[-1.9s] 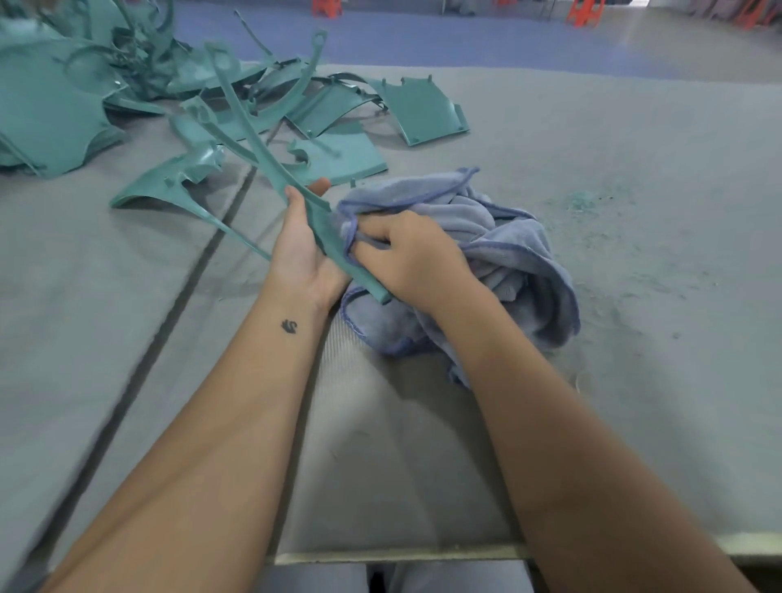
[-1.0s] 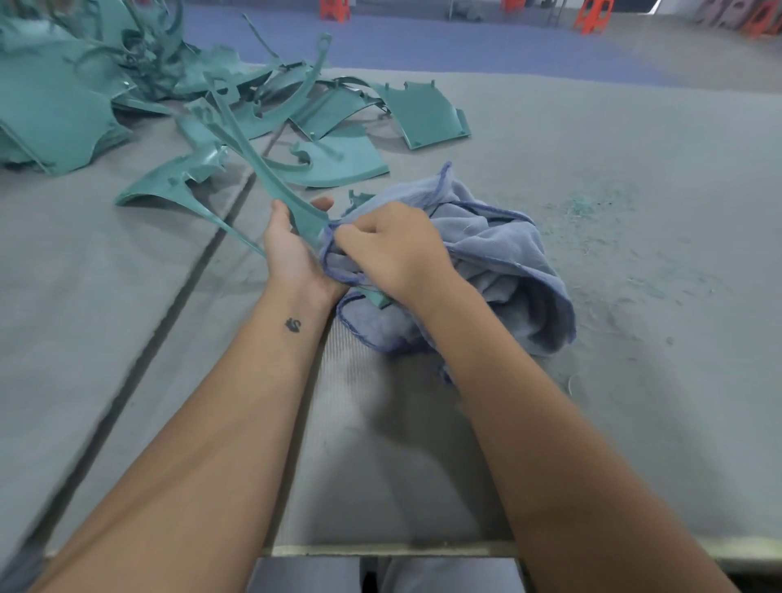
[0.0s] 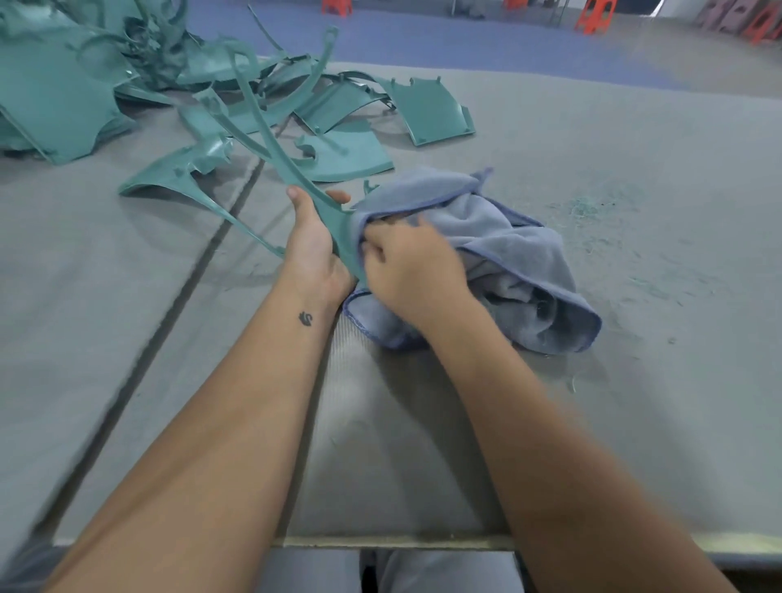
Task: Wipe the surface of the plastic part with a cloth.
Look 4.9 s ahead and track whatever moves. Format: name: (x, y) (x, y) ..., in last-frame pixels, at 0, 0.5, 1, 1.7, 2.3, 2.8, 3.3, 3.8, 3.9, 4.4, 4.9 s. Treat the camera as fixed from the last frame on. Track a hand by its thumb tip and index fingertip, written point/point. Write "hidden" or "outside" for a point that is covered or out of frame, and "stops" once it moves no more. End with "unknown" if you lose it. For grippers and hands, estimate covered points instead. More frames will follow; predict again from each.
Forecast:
green plastic panel with long curved arm: (342, 229) (375, 240) (352, 151) (404, 148) (409, 156) (390, 175) (419, 212) (370, 150) (324, 133) (386, 150) (399, 179)
blue-grey cloth: (489, 257) (527, 268) (436, 271) (434, 279) (432, 282) (446, 274) (458, 295) (447, 257) (446, 258) (445, 297) (465, 291)
left hand: (291, 186)/(343, 201) (284, 184)/(337, 202) (258, 183)/(286, 144) (391, 180)/(401, 195) (382, 189)/(381, 189) (363, 191)/(364, 185) (389, 207)/(318, 144) (372, 167)/(372, 155) (293, 134)/(315, 127) (404, 193)/(401, 170) (389, 216)/(404, 185)
right hand: (371, 237)/(368, 241) (450, 226)/(427, 208) (437, 187)/(456, 145) (408, 203)/(408, 203) (431, 191)/(425, 202) (463, 191)/(448, 189) (480, 182)/(457, 181) (499, 177)/(470, 179) (492, 173)/(477, 159) (444, 171)/(430, 188) (528, 163)/(501, 186)

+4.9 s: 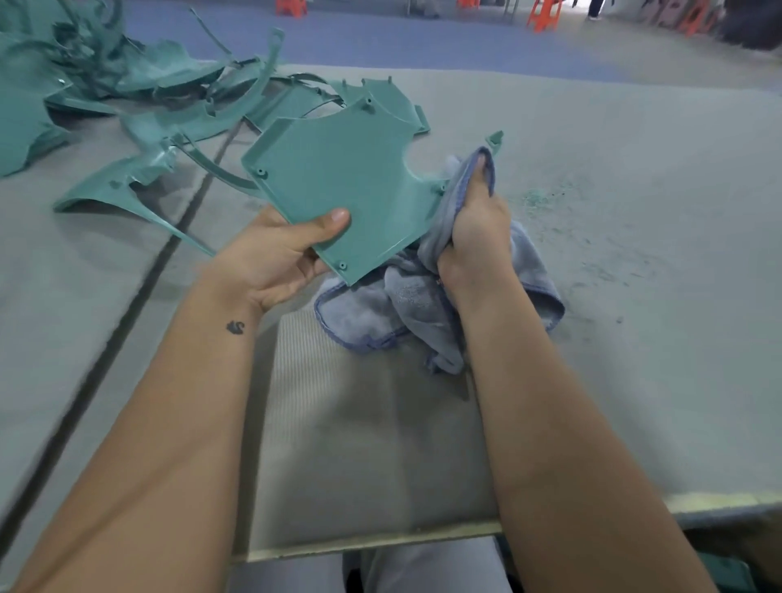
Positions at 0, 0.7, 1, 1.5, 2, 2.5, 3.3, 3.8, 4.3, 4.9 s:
green plastic panel with long curved arm: (348, 181) (348, 188) (325, 172) (293, 182) (298, 185) (286, 179) (294, 200) (296, 163) (331, 181) (326, 175)
blue-grey cloth: (425, 287) (436, 277) (423, 283) (449, 242) (452, 242) (439, 241) (453, 241) (425, 253) (417, 283) (423, 283)
left hand: (341, 219)/(354, 187) (343, 227)/(356, 196) (332, 202)/(333, 183) (353, 227)/(361, 201) (354, 239)/(359, 210) (299, 196)/(341, 197) (240, 191)/(313, 178) (289, 177)/(305, 164) (328, 200)/(326, 176) (323, 196)/(322, 169)
right hand: (474, 159)/(451, 183) (500, 154)/(475, 177) (395, 191)/(389, 220) (310, 222)/(319, 182) (326, 209)/(323, 195) (314, 233)/(329, 277) (335, 220)/(322, 214) (448, 187)/(414, 175) (412, 183)/(386, 183) (406, 194)/(393, 213)

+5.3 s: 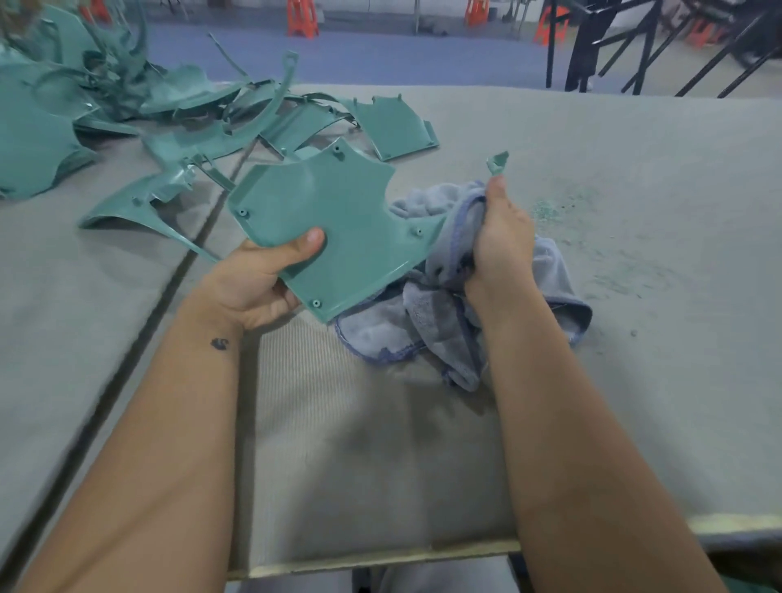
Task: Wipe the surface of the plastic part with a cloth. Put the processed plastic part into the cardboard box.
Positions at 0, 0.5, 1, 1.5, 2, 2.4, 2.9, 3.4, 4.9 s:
green plastic panel with long curved arm: (336, 226) (345, 176) (353, 220) (331, 229) (320, 194) (369, 204) (362, 232) (389, 229) outside
blue-grey cloth: (446, 287) (483, 273) (446, 288) (448, 285) (495, 269) (446, 295) stops
left hand: (329, 247)/(344, 216) (343, 201)/(339, 181) (348, 240)/(363, 214) (323, 234)/(336, 210) (310, 216)/(322, 184) (347, 233)/(358, 204) (336, 220)/(333, 219) (344, 247)/(335, 217) outside
right hand: (493, 177)/(462, 196) (407, 196)/(385, 217) (499, 187)/(467, 187) (513, 180)/(473, 199) (418, 201)/(447, 202) (473, 176)/(434, 192) (455, 194)/(457, 210) (475, 198)/(481, 204) outside

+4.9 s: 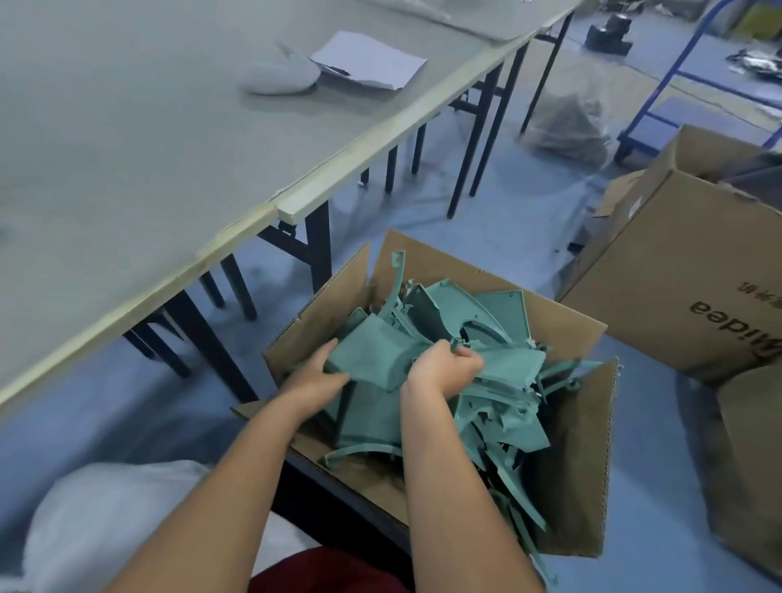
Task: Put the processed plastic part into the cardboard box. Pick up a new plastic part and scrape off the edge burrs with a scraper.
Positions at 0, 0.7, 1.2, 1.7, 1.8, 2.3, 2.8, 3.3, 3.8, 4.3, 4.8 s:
green plastic panel with long curved arm: (379, 352) (303, 352) hidden hidden hidden hidden hidden hidden hidden hidden hidden
left hand: (344, 372)/(336, 338) outside outside outside outside unknown
right hand: (444, 352)/(456, 346) outside outside outside outside outside outside outside outside outside outside

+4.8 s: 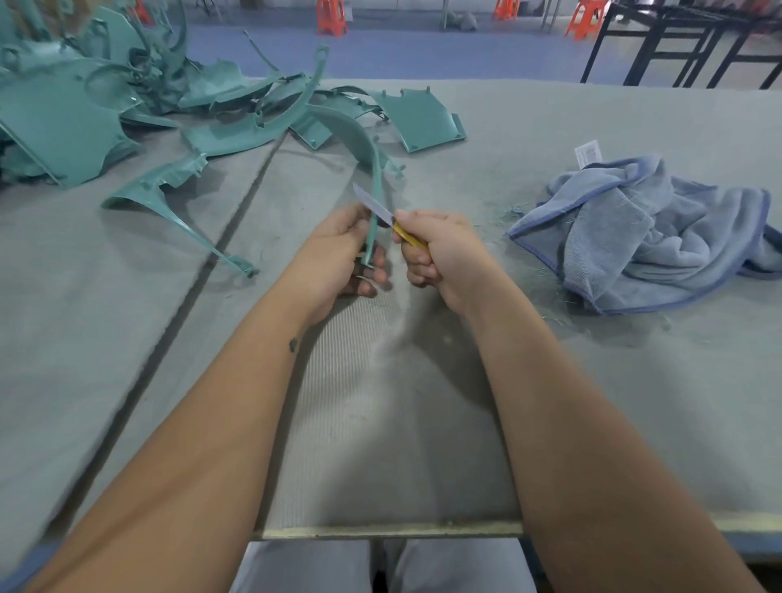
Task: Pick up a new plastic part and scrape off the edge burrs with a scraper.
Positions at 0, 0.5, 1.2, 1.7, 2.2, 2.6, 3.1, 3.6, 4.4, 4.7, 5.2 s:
yellow-handled scraper knife: (396, 226) (392, 232) (386, 237) (414, 213) (386, 227) (383, 240) (389, 237) (378, 235) (376, 231) (403, 209) (387, 231)
green plastic part with thin curved arm: (362, 144) (406, 139) (368, 138) (381, 139) (399, 136) (381, 140) (402, 136) (403, 142) (401, 143) (408, 144) (404, 149)
left hand: (365, 224)/(390, 227) (376, 229)/(386, 233) (370, 213)/(373, 235) (401, 248)/(367, 246) (379, 239)/(393, 215) (368, 252)/(375, 235) (366, 233)/(377, 228) (386, 238)/(384, 246) (395, 216)/(395, 239) (397, 227)/(372, 256) (373, 233)/(380, 232)
right hand: (396, 214)/(398, 242) (394, 216)/(392, 244) (391, 219)/(395, 248) (422, 203)/(413, 222) (390, 211)/(395, 240) (381, 220)/(401, 249) (386, 214)/(402, 245) (385, 222)/(409, 250) (392, 222)/(406, 248) (413, 201)/(422, 229) (388, 220)/(381, 231)

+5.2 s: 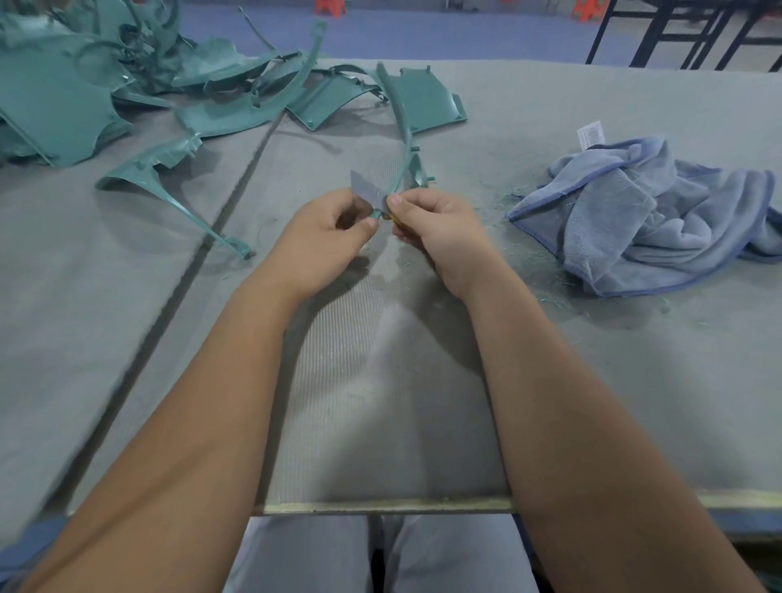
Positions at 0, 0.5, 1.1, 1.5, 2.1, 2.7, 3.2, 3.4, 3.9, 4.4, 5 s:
yellow-handled scraper knife: (385, 207) (378, 207) (383, 203) (394, 206) (438, 184) (430, 177) (454, 176) (476, 167) (443, 187) (459, 197) (386, 209)
green plastic part with thin curved arm: (403, 128) (400, 138) (403, 135) (403, 134) (425, 133) (406, 127) (434, 130) (449, 145) (410, 135) (394, 148) (419, 139)
left hand: (372, 214)/(378, 214) (381, 205)/(373, 232) (386, 202)/(348, 238) (375, 199)/(347, 239) (378, 218)/(347, 252) (354, 216)/(366, 223) (394, 208)/(397, 212) (396, 219)/(393, 236) (364, 223)/(357, 231) (364, 207)/(352, 210) (403, 200)/(401, 221)
right hand: (387, 201)/(380, 213) (389, 203)/(390, 228) (393, 200)/(392, 222) (398, 198)/(396, 220) (428, 181)/(425, 196) (425, 175)/(422, 185) (420, 180)/(428, 188) (444, 174)/(456, 185) (410, 194)/(415, 205) (445, 162)/(429, 189) (394, 211)/(400, 237)

